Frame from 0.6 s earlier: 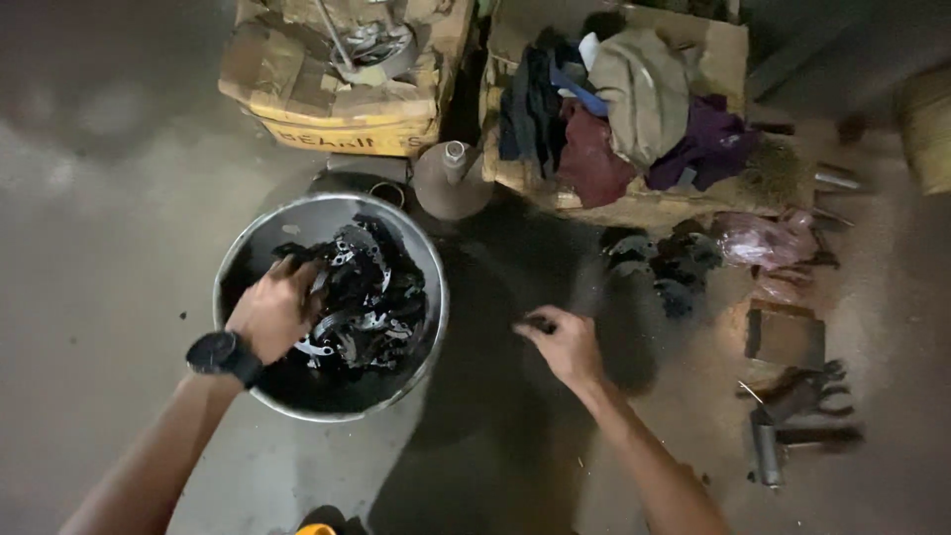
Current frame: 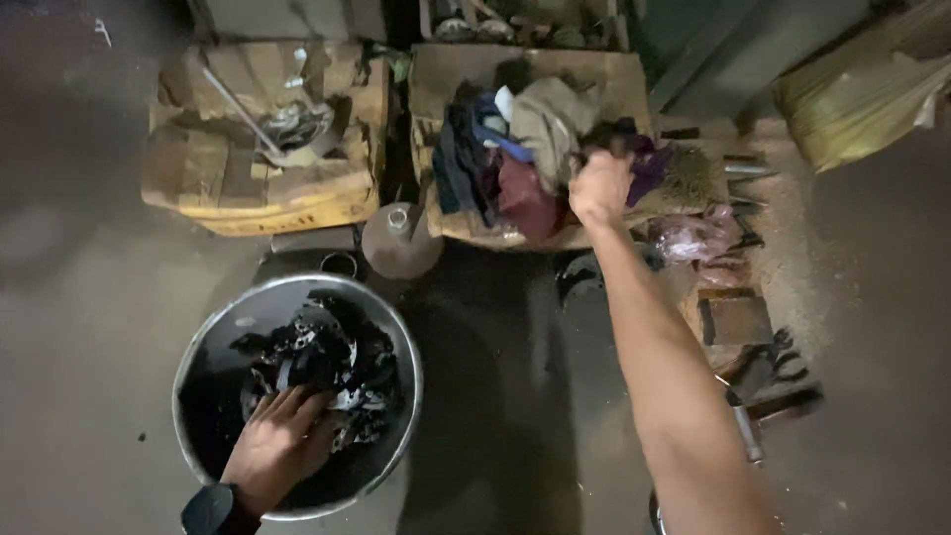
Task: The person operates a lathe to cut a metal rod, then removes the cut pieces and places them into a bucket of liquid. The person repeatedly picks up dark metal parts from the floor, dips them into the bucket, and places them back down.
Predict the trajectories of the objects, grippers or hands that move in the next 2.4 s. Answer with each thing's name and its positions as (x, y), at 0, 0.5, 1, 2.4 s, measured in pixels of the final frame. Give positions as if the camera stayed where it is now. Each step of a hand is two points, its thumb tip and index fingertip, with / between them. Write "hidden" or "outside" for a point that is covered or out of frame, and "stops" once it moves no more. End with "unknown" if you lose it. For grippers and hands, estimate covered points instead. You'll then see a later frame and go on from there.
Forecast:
khaki cloth rag: (553, 125) (527, 533) hidden outside
left hand: (327, 425)/(331, 395) (360, 479)/(448, 443) unknown
right hand: (582, 145)/(608, 141) (607, 445)/(630, 409) unknown

